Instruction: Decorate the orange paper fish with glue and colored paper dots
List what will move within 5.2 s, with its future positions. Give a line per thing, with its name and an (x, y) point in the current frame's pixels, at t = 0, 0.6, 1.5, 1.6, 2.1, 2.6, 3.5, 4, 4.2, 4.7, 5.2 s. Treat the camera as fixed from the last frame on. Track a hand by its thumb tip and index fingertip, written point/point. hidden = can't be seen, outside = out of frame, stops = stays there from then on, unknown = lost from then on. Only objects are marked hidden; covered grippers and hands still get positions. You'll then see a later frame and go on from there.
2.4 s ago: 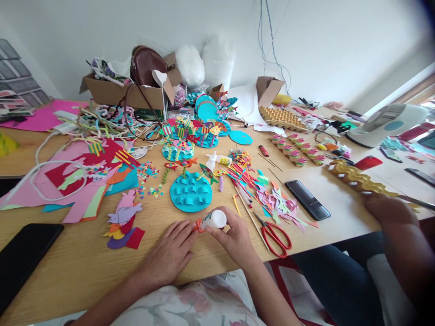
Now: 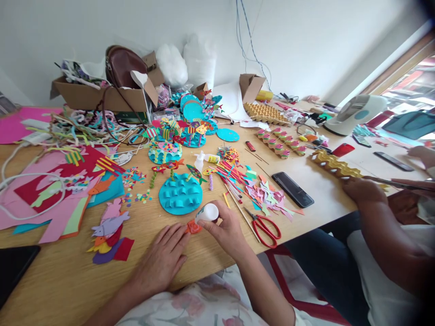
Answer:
left hand: (179, 251)/(191, 234) (190, 254)/(199, 236) stops

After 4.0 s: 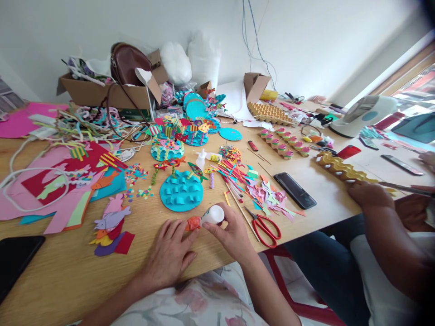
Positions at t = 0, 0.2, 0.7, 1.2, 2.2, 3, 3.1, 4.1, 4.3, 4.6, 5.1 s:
white glue bottle: (213, 216) (213, 216) (213, 216) (215, 215) (213, 217) (214, 213) (216, 211) (206, 218) (204, 219) stops
left hand: (193, 250)/(199, 230) (193, 250)/(199, 230) (193, 250)/(199, 230) (193, 250)/(199, 230) (194, 251)/(199, 231) (194, 252)/(199, 231) (194, 251)/(199, 232) (189, 249)/(192, 230) (184, 248)/(192, 230) stops
right hand: (203, 221)/(211, 219) (204, 221)/(211, 218) (203, 223)/(210, 219) (204, 222)/(211, 218) (205, 221)/(212, 219) (205, 217)/(212, 216) (205, 217)/(213, 215) (196, 223)/(204, 221) (195, 224)/(202, 221) stops

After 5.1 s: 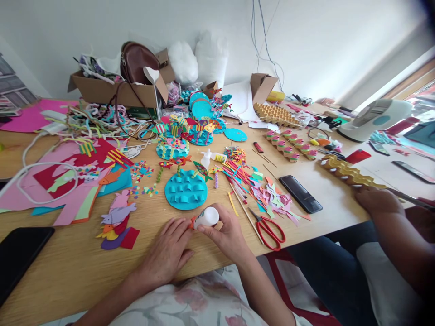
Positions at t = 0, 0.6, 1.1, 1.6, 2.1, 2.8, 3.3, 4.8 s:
white glue bottle: (207, 217) (206, 211) (209, 212) (214, 217) (219, 212) (236, 202) (206, 200) (222, 135)
left hand: (186, 247)/(196, 229) (186, 247)/(196, 230) (186, 247)/(195, 231) (186, 246)/(195, 231) (185, 246)/(195, 232) (191, 228)/(198, 228) (209, 208)/(208, 196) (125, 188)/(129, 190)
right hand: (197, 223)/(205, 220) (196, 217)/(204, 214) (198, 217)/(206, 214) (206, 223)/(213, 220) (209, 218)/(214, 214) (243, 198)/(240, 198) (212, 209)/(207, 204) (218, 145)/(221, 143)

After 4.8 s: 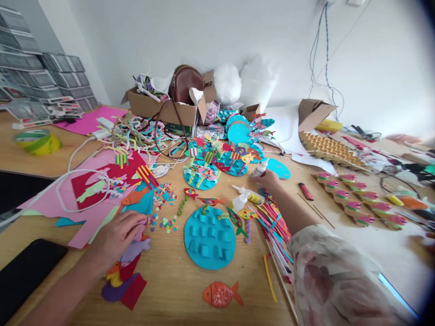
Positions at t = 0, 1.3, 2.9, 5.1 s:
left hand: (144, 223)/(148, 221) (160, 190)/(167, 189) (161, 189)/(167, 190) (164, 180)/(162, 178)
right hand: (254, 178)/(257, 177) outside unknown

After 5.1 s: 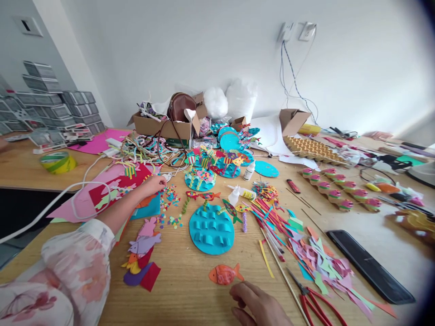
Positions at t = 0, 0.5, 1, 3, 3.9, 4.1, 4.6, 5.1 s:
left hand: (168, 186)/(166, 185) (167, 184)/(165, 186) (165, 187)/(166, 185) (170, 187)/(165, 190) (191, 225)/(189, 228) (205, 243)/(204, 248) (208, 248)/(208, 254) (206, 251)/(208, 257)

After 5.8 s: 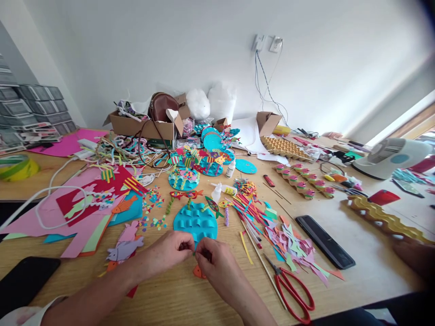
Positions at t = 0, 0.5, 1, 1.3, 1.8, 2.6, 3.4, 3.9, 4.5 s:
small green paper dot: (194, 253) (192, 260) (192, 262) (192, 264) (189, 262) (202, 264) (200, 264) hidden hidden
left hand: (187, 253)/(189, 257) (184, 259)/(190, 263) (185, 262)/(191, 267) (185, 263)/(190, 269) (182, 262)/(187, 267) (192, 272)/(200, 278) (193, 264)/(196, 265) (179, 248)/(181, 254) (149, 206)/(151, 211)
right hand: (201, 256)/(196, 262) (198, 263)/(192, 269) (199, 267)/(193, 271) (198, 267)/(192, 272) (195, 265)/(190, 271) (210, 263)/(205, 270) (205, 264)/(202, 268) (198, 263)/(198, 268) (212, 278)/(211, 290)

